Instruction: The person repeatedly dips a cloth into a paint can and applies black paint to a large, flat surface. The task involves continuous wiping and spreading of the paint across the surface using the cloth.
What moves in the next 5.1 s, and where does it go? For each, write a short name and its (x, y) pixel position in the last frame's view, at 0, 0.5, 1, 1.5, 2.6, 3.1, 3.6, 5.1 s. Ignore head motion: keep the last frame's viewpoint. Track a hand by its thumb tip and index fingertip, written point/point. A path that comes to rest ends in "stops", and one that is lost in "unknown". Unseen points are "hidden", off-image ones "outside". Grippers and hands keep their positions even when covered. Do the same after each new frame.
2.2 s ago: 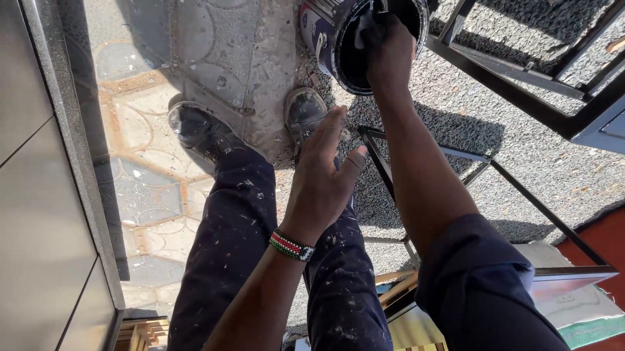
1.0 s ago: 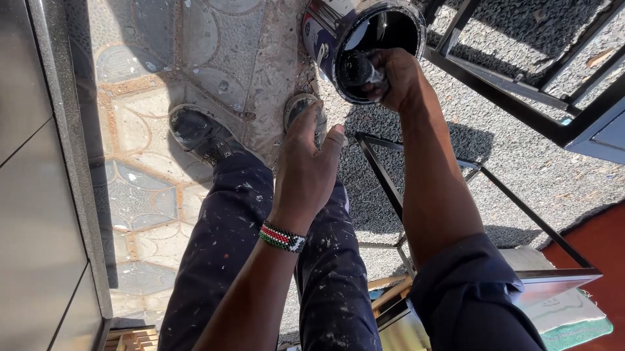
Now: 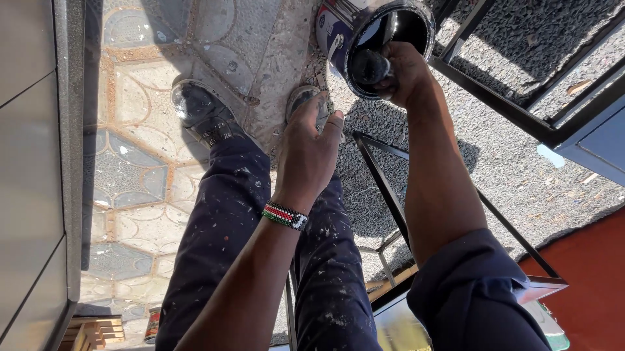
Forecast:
paint-soaked white cloth: (372, 68) (365, 148) hidden hidden hidden hidden hidden hidden
left hand: (338, 113)/(324, 93) outside/(269, 287) outside unknown
right hand: (384, 59)/(383, 63) (394, 160)/(361, 136) unknown

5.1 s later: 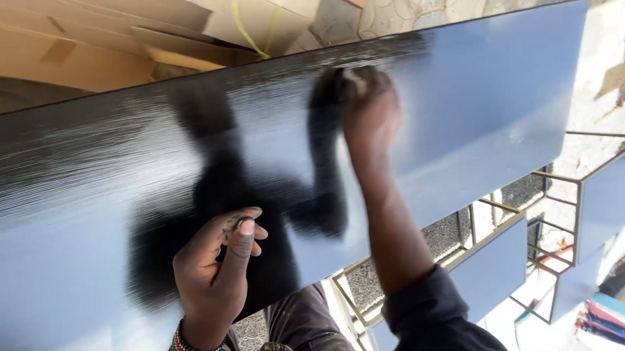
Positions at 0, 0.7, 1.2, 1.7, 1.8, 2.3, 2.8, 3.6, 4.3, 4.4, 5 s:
paint-soaked white cloth: (353, 83) (361, 100) (192, 230) (332, 315) (325, 306) (318, 256) (313, 257) (304, 265) (393, 268) (385, 236) (350, 134)
left hand: (246, 225)/(256, 213) (260, 226)/(272, 215) outside/(208, 332) outside (317, 338)/(316, 333) (329, 284)/(325, 269) (323, 272)/(316, 259) (315, 279)/(309, 268) (343, 318)/(347, 306) (318, 307)/(329, 292) (136, 270)/(162, 245)
right hand: (353, 84)/(356, 74) (352, 96)/(363, 101) (188, 222)/(194, 222) (338, 313)/(342, 304) (335, 303)/(328, 304) (317, 258)/(314, 257) (308, 255)/(305, 253) (308, 260)/(303, 260) (392, 272)/(391, 260) (393, 241)/(387, 230) (343, 130)/(344, 128)

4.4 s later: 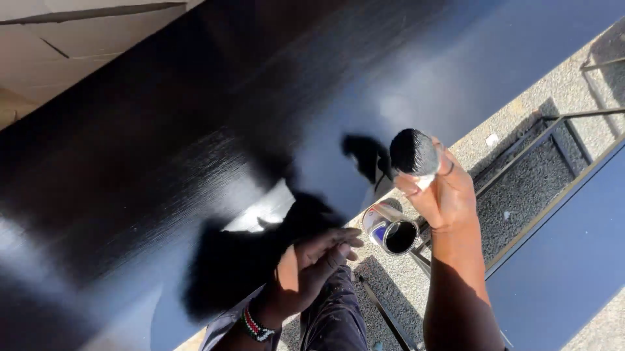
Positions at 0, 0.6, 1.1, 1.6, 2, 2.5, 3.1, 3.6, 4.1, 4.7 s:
paint-soaked white cloth: (415, 156) (332, 54) outside (161, 151) outside (154, 146) outside (266, 126) (297, 110) (490, 144)
left hand: (344, 248)/(360, 235) (131, 229)/(159, 207) (125, 179)/(142, 166) (76, 170)/(97, 158) (101, 152)/(121, 146) (24, 184)/(50, 171) (125, 176)/(143, 167) (67, 197)/(93, 183) (153, 195)/(171, 183) (346, 211)/(359, 203)
right hand: (426, 158)/(416, 149) (321, 51)/(325, 52) (412, 6)/(412, 2) (171, 156)/(172, 151) outside (159, 146)/(152, 134) outside (263, 122)/(260, 119) (295, 111)/(293, 104) (490, 139)/(507, 134)

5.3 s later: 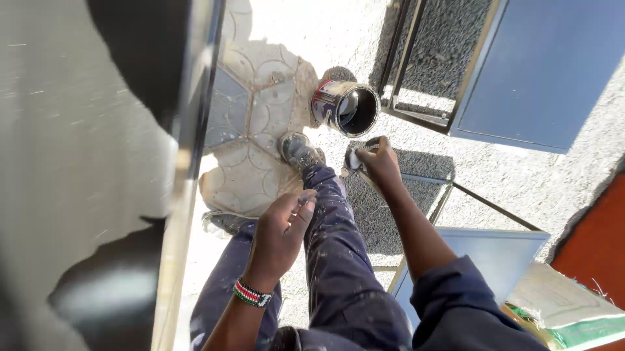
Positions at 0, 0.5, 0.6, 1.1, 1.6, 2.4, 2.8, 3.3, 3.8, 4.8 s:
paint-soaked white cloth: (357, 158) (349, 112) (349, 113) (350, 123) (349, 123) (116, 124) (10, 16) outside (28, 276) outside
left hand: (311, 199)/(315, 188) (345, 147)/(338, 134) (345, 145)/(337, 133) (339, 145)/(333, 136) (331, 155)/(326, 145) outside/(44, 341) outside outside outside outside
right hand: (353, 151)/(360, 148) (350, 114)/(348, 117) (350, 114)/(346, 116) (356, 121)/(356, 118) (354, 122)/(355, 119) (125, 117)/(145, 103) outside/(5, 17) outside (42, 280)/(27, 274) outside

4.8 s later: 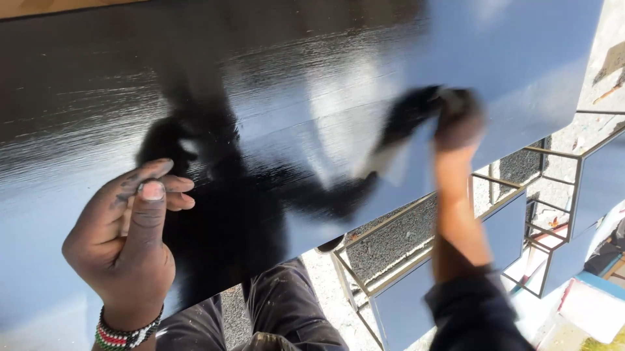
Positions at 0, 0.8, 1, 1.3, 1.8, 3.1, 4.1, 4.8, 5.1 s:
paint-soaked white cloth: (451, 100) (161, 115) (234, 21) (429, 5) (509, 72) (397, 206) (331, 240) (370, 223) (381, 207)
open can of black paint: (330, 243) (330, 243) (330, 243) (330, 243) (330, 243) (330, 243) (330, 225) (357, 210) (374, 195)
left hand: (152, 184)/(158, 167) outside/(20, 228) (56, 212)/(81, 189) (222, 152)/(228, 136) (287, 139)/(291, 129) (264, 335)/(283, 307) (313, 242)/(301, 234) (357, 218)/(339, 208) (372, 204)/(355, 193)
right hand: (440, 92)/(441, 107) (147, 114)/(170, 115) (240, 29)/(246, 18) outside (507, 64)/(520, 63) (407, 202)/(409, 207) (332, 243)/(334, 243) (374, 222)/(373, 227) (382, 209)/(382, 213)

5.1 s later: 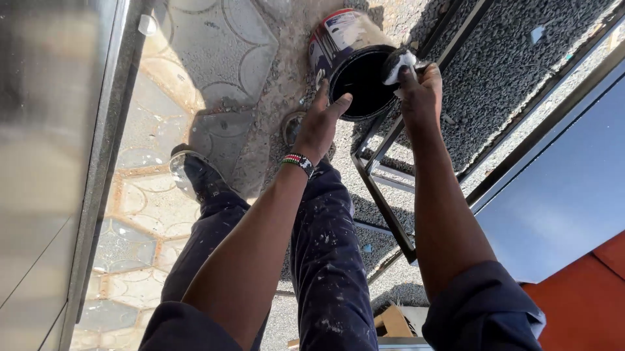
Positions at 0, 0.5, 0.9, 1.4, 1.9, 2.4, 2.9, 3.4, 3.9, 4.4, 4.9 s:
paint-soaked white cloth: (399, 66) (372, 85) (375, 77) (371, 91) (368, 103) (372, 135) (170, 226) hidden hidden hidden outside
left hand: (349, 98)/(326, 84) (358, 179)/(338, 152) (346, 172)/(330, 152) (340, 163)/(328, 144) (335, 164)/(327, 144) (320, 192)/(331, 167) unknown
right hand: (403, 71)/(408, 76) (370, 78)/(385, 71) (383, 69)/(375, 70) (387, 79)/(383, 84) (380, 94)/(381, 99) (382, 131)/(367, 121) (276, 279)/(281, 264) unknown

